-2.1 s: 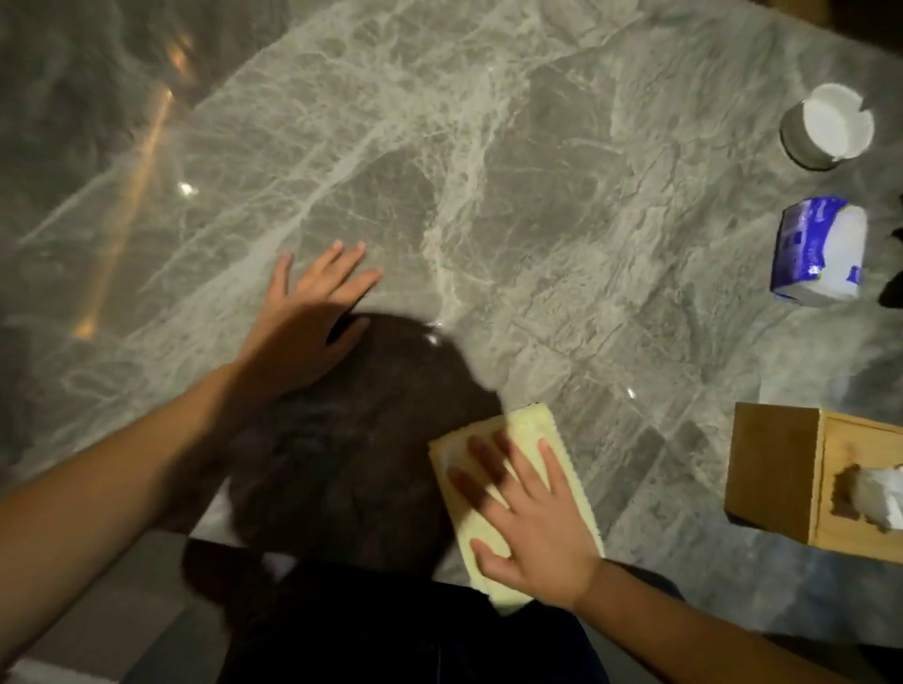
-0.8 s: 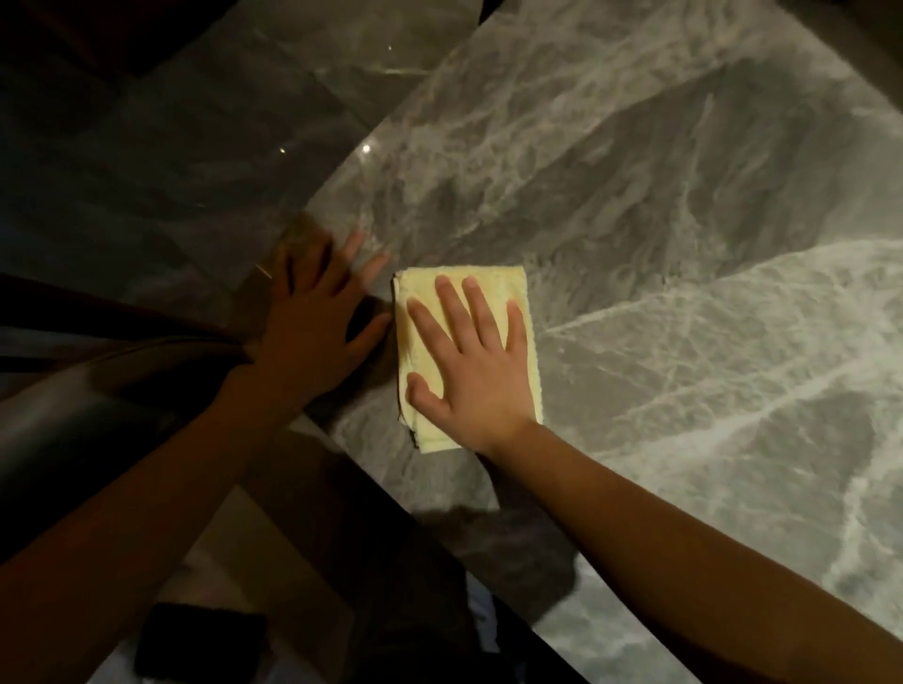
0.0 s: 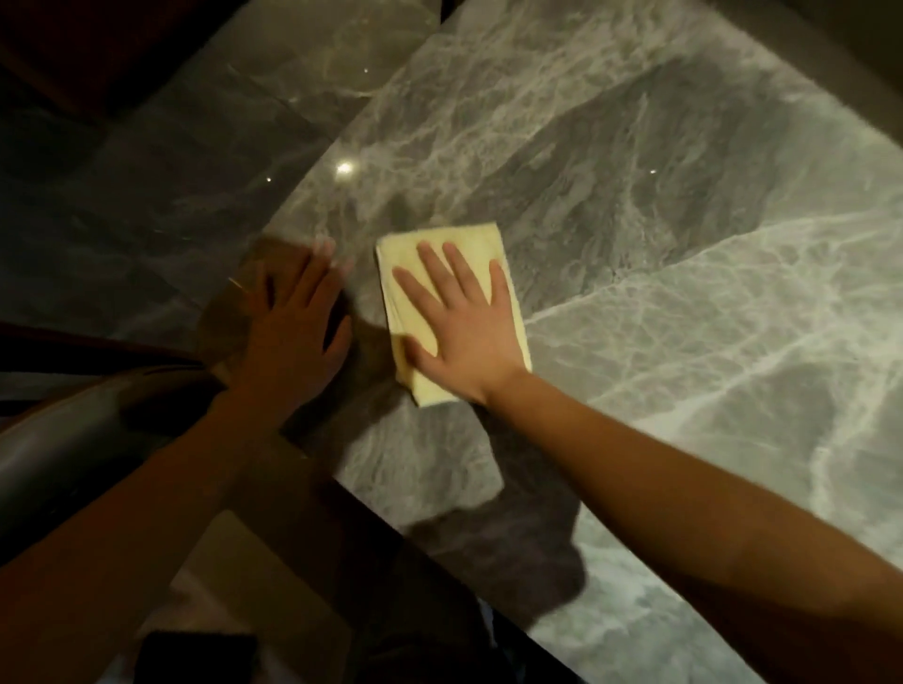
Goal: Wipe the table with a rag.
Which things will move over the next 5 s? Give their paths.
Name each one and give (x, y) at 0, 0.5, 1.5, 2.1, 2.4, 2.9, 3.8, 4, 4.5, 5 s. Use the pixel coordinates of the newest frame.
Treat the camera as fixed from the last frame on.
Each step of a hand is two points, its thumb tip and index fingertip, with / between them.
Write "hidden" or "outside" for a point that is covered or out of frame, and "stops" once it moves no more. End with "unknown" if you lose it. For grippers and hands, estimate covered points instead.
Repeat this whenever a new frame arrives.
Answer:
folded yellow rag: (453, 312) (670, 387) outside outside (900, 304) (868, 417) (644, 208) (637, 232) (623, 197) (525, 154)
left hand: (357, 316)/(345, 262) (625, 345)/(637, 294) (869, 423)/(889, 387) (835, 318)/(837, 278) (861, 306)/(877, 243) (659, 216)/(658, 169) (659, 170)/(637, 119) (644, 156)/(637, 114) (459, 131)/(451, 101) (446, 96)/(424, 51)
right hand: (404, 338)/(402, 270) (631, 389)/(646, 331) outside outside (882, 291)/(897, 246) (840, 409)/(852, 357) (607, 194)/(619, 143) (591, 224)/(607, 167) (579, 189)/(592, 136) (490, 174)/(479, 110)

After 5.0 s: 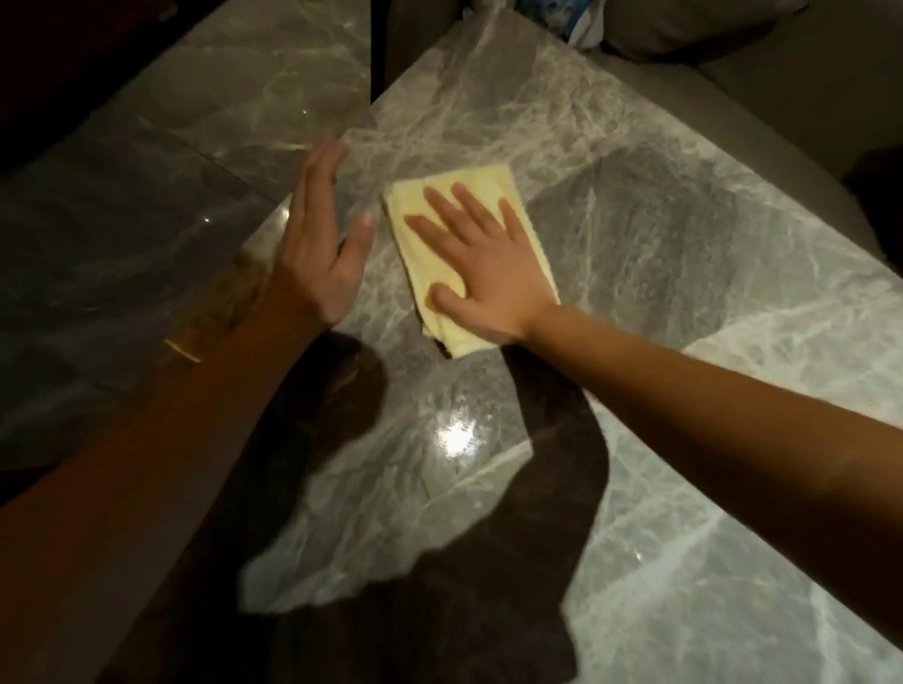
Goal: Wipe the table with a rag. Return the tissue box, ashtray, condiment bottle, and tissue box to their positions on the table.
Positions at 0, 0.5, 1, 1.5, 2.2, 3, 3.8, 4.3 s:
folded yellow rag: (470, 258) (477, 578) (489, 606) (493, 631) (493, 631) hidden hidden hidden
left hand: (370, 210)/(340, 155) (449, 536)/(463, 480) (467, 593)/(467, 512) (624, 626)/(636, 514) outside outside outside outside
right hand: (431, 290)/(412, 213) (439, 645)/(383, 582) outside/(434, 629) outside/(586, 582) outside outside outside outside

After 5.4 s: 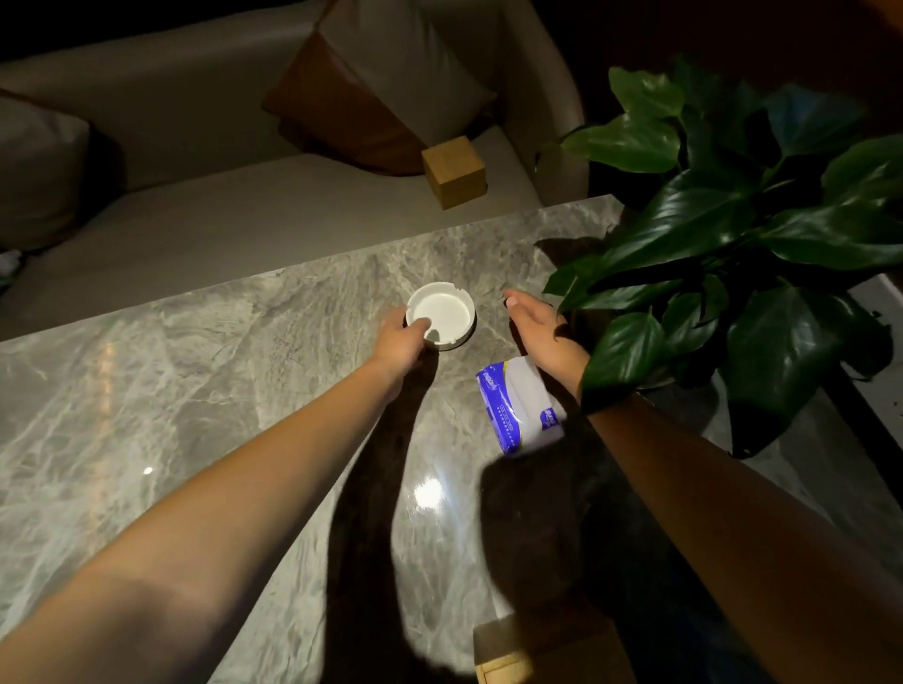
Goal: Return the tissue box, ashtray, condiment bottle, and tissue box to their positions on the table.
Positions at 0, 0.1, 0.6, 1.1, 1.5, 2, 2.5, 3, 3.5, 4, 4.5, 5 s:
round white ashtray: (440, 315) (449, 311) (483, 312) stops
small gold-capped condiment bottle: (740, 564) (740, 564) (740, 564) (740, 564) (740, 564) (736, 574) (746, 510) (762, 520) stops
wooden tissue box: (547, 652) (547, 652) (547, 652) (547, 652) (547, 652) (547, 652) (547, 652) (547, 652) outside outside (587, 562) (596, 514)
left hand: (427, 321)/(423, 312) (436, 318)/(436, 311) (462, 311)/(466, 306) (465, 379)/(442, 372) (559, 495)/(544, 478) (749, 585)/(775, 621) (764, 527)/(755, 527) (719, 537)/(666, 483) (548, 683)/(492, 620) outside/(525, 683) (525, 551)/(537, 540) (534, 508)/(538, 495)
right hand: (503, 298)/(500, 292) (502, 293)/(499, 286) (520, 298)/(512, 313) (541, 372)/(543, 368) (721, 475)/(701, 465) (756, 567)/(733, 553) (775, 509)/(755, 485) (800, 552)/(778, 539) outside/(579, 628) (604, 656)/(588, 645) (627, 512)/(613, 526) (629, 465)/(611, 474)

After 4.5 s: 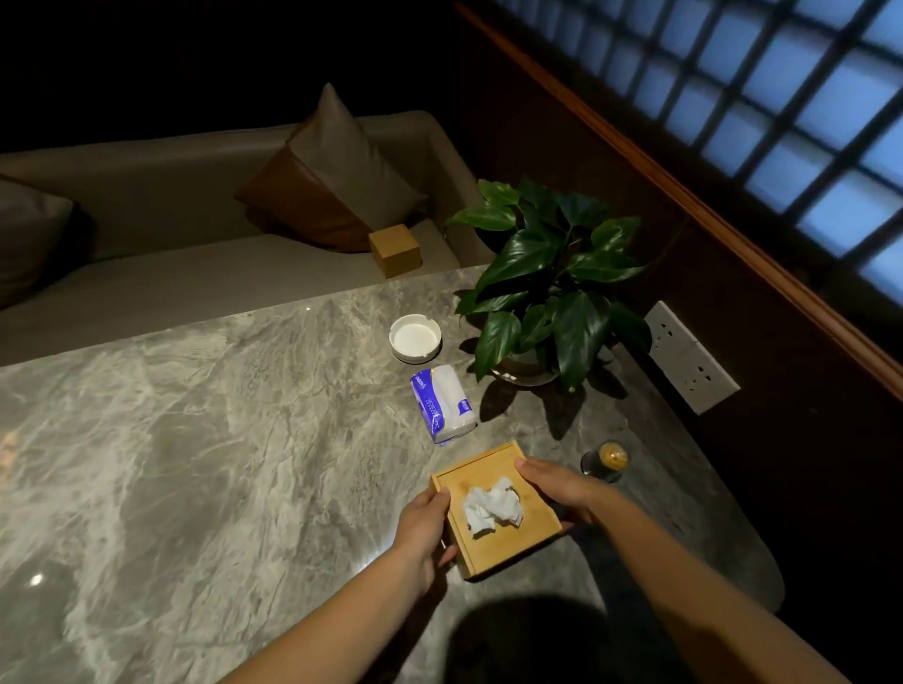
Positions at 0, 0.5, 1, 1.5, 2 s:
wooden tissue box: (497, 509) (506, 480) (508, 477) stops
left hand: (447, 491)/(457, 488) (454, 464)/(458, 461) (454, 476)/(458, 458) stops
right hand: (518, 458)/(511, 473) (519, 428)/(511, 443) (526, 428)/(526, 446) (524, 431)/(520, 449) (521, 432)/(519, 448)

